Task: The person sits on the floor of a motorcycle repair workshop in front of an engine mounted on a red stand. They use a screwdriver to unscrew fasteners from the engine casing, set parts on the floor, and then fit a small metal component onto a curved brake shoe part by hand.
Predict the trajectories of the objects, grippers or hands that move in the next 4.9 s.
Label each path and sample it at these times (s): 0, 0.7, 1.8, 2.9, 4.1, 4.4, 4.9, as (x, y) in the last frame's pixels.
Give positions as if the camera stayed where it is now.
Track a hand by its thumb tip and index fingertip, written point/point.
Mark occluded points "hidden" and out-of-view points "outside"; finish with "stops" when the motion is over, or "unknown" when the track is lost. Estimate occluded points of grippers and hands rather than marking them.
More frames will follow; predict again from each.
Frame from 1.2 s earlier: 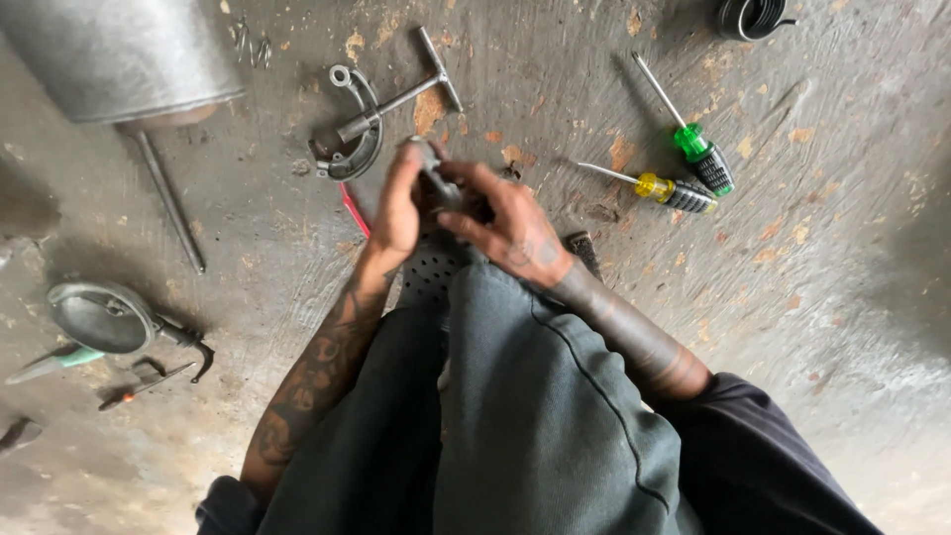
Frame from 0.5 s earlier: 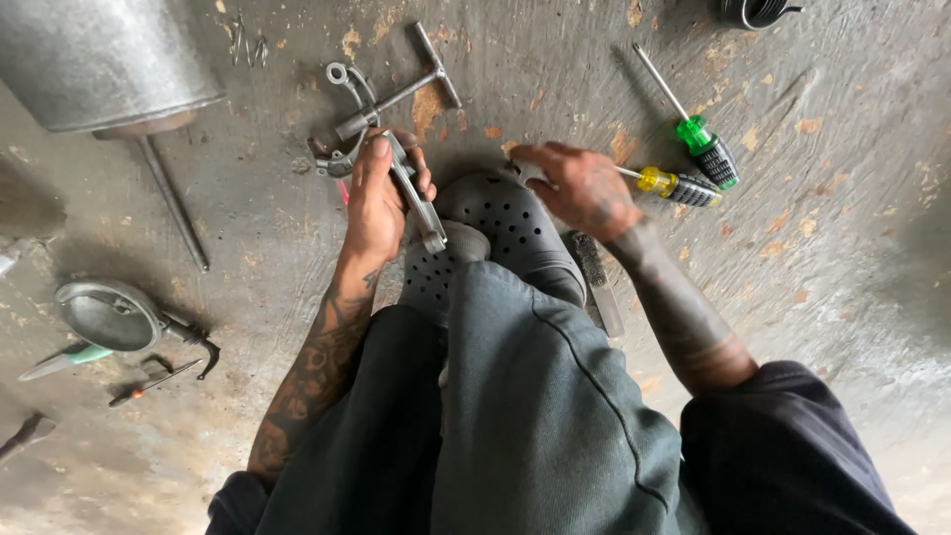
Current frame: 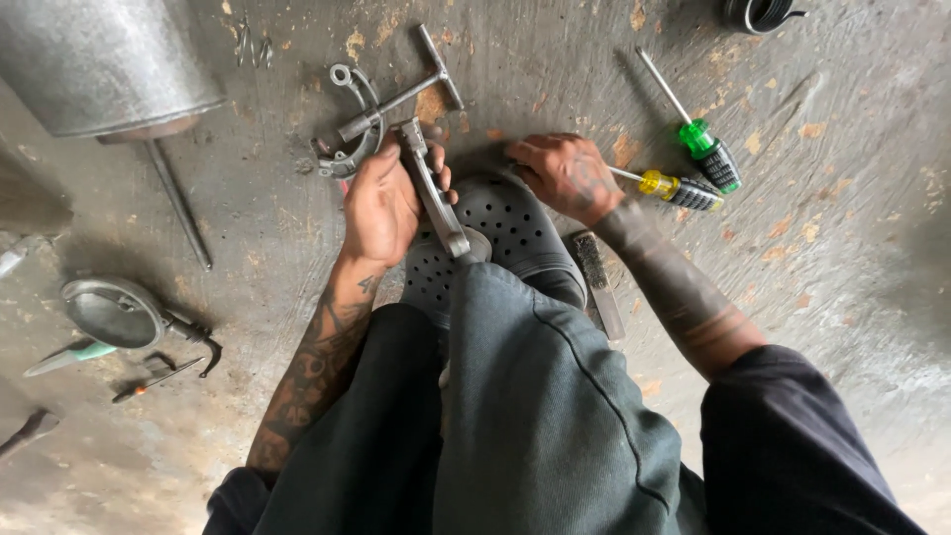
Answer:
curved metal brake shoe: (432, 190) (512, 115) (519, 80) stops
curved metal brake shoe: (370, 125) (370, 125) (377, 138) (398, 143) (414, 195) (416, 208) (418, 198)
small dark coil spring: (513, 166) (577, 89) hidden (598, 90) stops
small metal clip: hidden hidden (547, 99) (466, 129) (441, 146) (438, 143) (431, 142)
left hand: (395, 142)/(436, 128) (502, 116)/(487, 85) (370, 181)/(352, 160) (366, 188)/(362, 126) (387, 184)/(385, 138) (406, 169)/(408, 128) (414, 162)/(431, 119)
right hand: (518, 169)/(506, 151) (560, 95)/(561, 77) (552, 109)/(547, 92) (482, 134)/(463, 116) (460, 145)/(446, 123) (452, 152)/(450, 129) (440, 167)/(430, 141)

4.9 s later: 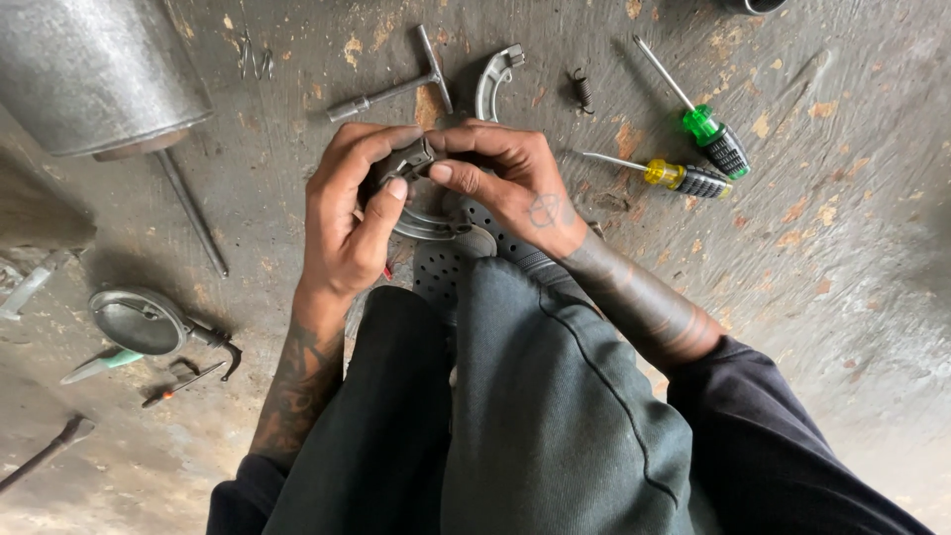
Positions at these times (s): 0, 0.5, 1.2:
curved metal brake shoe: (398, 211) (409, 193) (416, 201)
small metal clip: (421, 152) (421, 162) (419, 183)
left hand: (402, 173)/(418, 130) (416, 191)/(421, 127) (419, 235)/(427, 142)
right hand: (431, 175)/(421, 150) (423, 180)/(419, 155) (416, 200)/(413, 173)

